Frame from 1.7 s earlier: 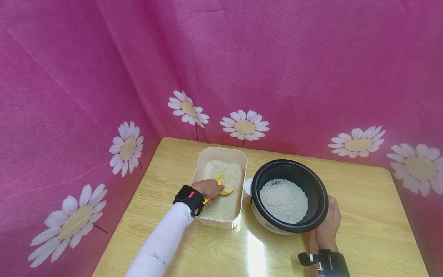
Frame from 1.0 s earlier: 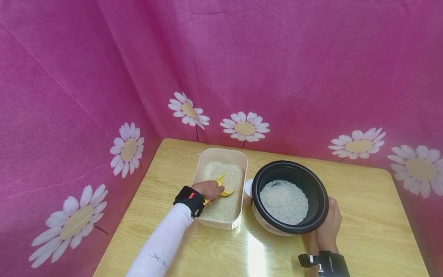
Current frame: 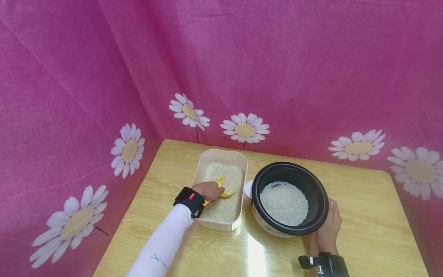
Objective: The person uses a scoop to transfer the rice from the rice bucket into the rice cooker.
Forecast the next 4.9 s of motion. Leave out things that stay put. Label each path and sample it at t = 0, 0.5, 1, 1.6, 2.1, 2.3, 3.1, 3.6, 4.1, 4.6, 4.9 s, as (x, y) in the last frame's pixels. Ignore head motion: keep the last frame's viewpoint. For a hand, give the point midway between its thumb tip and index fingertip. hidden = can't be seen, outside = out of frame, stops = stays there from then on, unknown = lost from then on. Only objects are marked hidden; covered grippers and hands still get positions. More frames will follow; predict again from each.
yellow plastic scoop: (225, 189) (225, 189) (225, 189) (225, 189) (224, 189) (225, 188) (226, 186) (226, 184) (224, 182) (220, 180) (220, 180)
left hand: (221, 194) (221, 194) (221, 194) (221, 194) (223, 190) (223, 189) (224, 188) (224, 186) (220, 184) (215, 185) (214, 186)

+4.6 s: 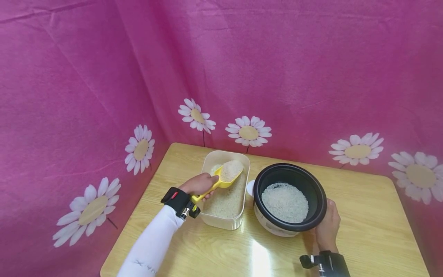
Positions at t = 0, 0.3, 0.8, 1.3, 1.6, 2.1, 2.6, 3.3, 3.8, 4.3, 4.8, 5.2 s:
yellow plastic scoop: (224, 178) (223, 179) (223, 179) (224, 180) (229, 181) (245, 183) (259, 184) (267, 184) (269, 183) (270, 181) (271, 178) (272, 175)
left hand: (219, 183) (218, 184) (217, 187) (218, 189) (222, 190) (237, 193) (250, 195) (257, 190) (260, 190) (260, 190) (262, 188) (262, 186)

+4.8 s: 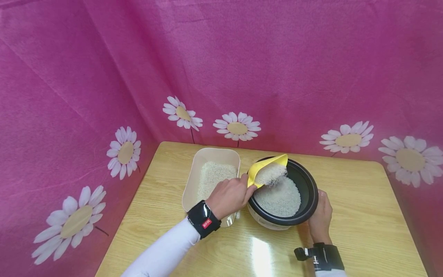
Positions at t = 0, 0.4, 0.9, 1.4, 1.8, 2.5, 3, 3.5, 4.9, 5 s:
yellow plastic scoop: (260, 175) (261, 172) (262, 169) (262, 168) (263, 169) (261, 174) (255, 173) (231, 168) (207, 194) (207, 193)
left hand: (251, 185) (251, 183) (253, 181) (253, 180) (253, 180) (251, 185) (245, 184) (225, 182) (199, 201) (200, 200)

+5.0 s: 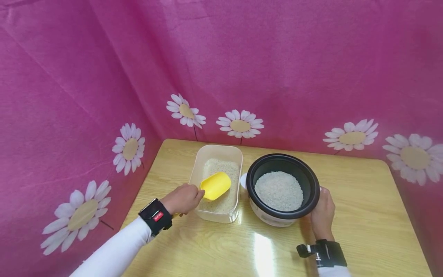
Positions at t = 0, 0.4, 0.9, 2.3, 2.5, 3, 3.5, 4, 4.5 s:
yellow plastic scoop: (210, 189) (210, 195) (209, 201) (215, 203) (215, 203) (216, 201) (218, 198) (219, 196) (221, 194)
left hand: (203, 197) (202, 197) (201, 200) (212, 201) (213, 201) (214, 199) (214, 198) (217, 196) (218, 194)

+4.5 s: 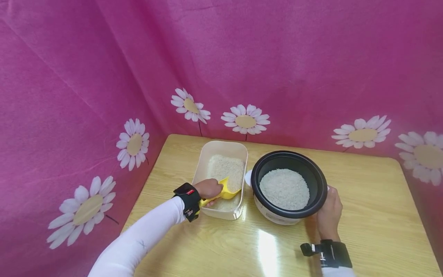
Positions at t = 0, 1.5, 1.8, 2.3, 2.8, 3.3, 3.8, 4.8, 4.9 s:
yellow plastic scoop: (225, 191) (227, 186) (227, 184) (228, 181) (227, 178) stops
left hand: (222, 191) (225, 190) (225, 189) (226, 186) (226, 181) (226, 182) (226, 184) (222, 182) (222, 182)

